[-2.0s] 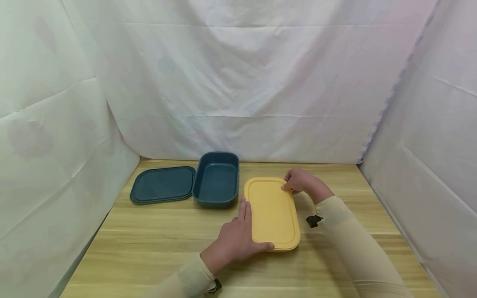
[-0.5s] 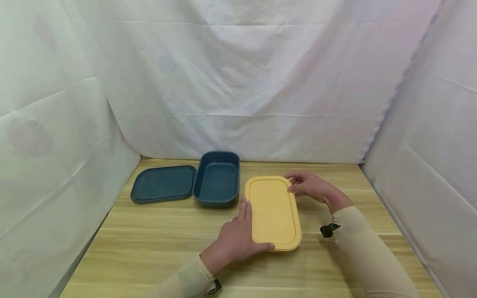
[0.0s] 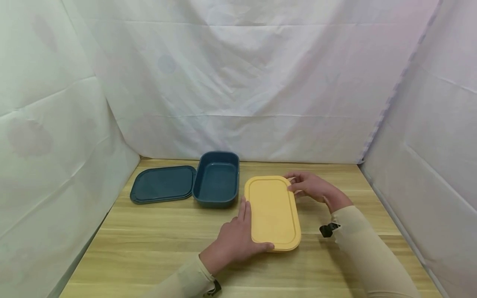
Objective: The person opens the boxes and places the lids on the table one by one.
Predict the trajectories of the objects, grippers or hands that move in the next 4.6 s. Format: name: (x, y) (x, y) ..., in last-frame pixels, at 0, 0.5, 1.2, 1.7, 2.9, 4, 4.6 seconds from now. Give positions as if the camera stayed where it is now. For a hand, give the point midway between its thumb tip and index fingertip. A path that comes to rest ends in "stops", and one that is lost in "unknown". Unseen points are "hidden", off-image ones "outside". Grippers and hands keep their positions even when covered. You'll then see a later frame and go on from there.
yellow plastic lid: (272, 212) (273, 212) (272, 212) (273, 211) (290, 197) (299, 193) (302, 191)
right hand: (286, 184) (287, 185) (288, 183) (289, 182) (309, 173) (319, 170) (326, 168)

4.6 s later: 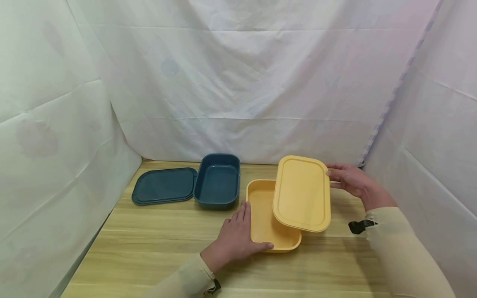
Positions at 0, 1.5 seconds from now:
yellow plastic lid: (302, 193) (316, 184)
right hand: (326, 170) (343, 161)

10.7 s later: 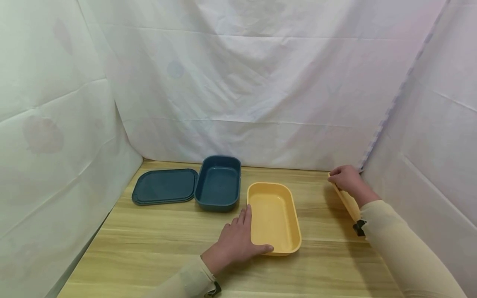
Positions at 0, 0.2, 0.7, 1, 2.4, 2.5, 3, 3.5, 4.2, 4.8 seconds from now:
yellow plastic lid: (349, 204) (349, 204) (347, 206) (346, 207) (343, 207) (342, 207) (341, 208) (339, 208) (356, 197) (358, 199)
right hand: (333, 178) (332, 179) (331, 180) (330, 182) (330, 181) (330, 181) (330, 181) (328, 184) stops

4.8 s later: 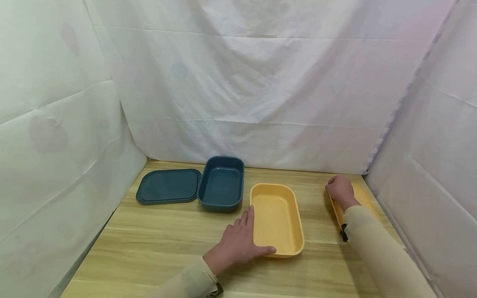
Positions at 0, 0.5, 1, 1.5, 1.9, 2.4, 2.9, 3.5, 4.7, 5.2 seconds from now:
right hand: (332, 188) (332, 189) (332, 192) (330, 192) (331, 193) (331, 193) (321, 190) (294, 190) (289, 190) (289, 191)

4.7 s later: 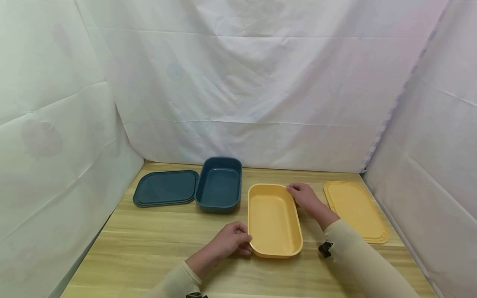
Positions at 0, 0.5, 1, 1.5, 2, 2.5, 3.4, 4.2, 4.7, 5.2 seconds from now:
yellow plastic box: (274, 220) (274, 221) (274, 220) (275, 219) (277, 217) (278, 213) (284, 207) (289, 201) (291, 198) (293, 196)
left hand: (251, 240) (251, 239) (251, 239) (252, 237) (253, 234) (255, 229) (262, 222) (268, 216) (270, 213) (271, 209)
right hand: (287, 190) (287, 191) (287, 191) (289, 191) (292, 191) (296, 187) (301, 183) (305, 177) (306, 175) (308, 173)

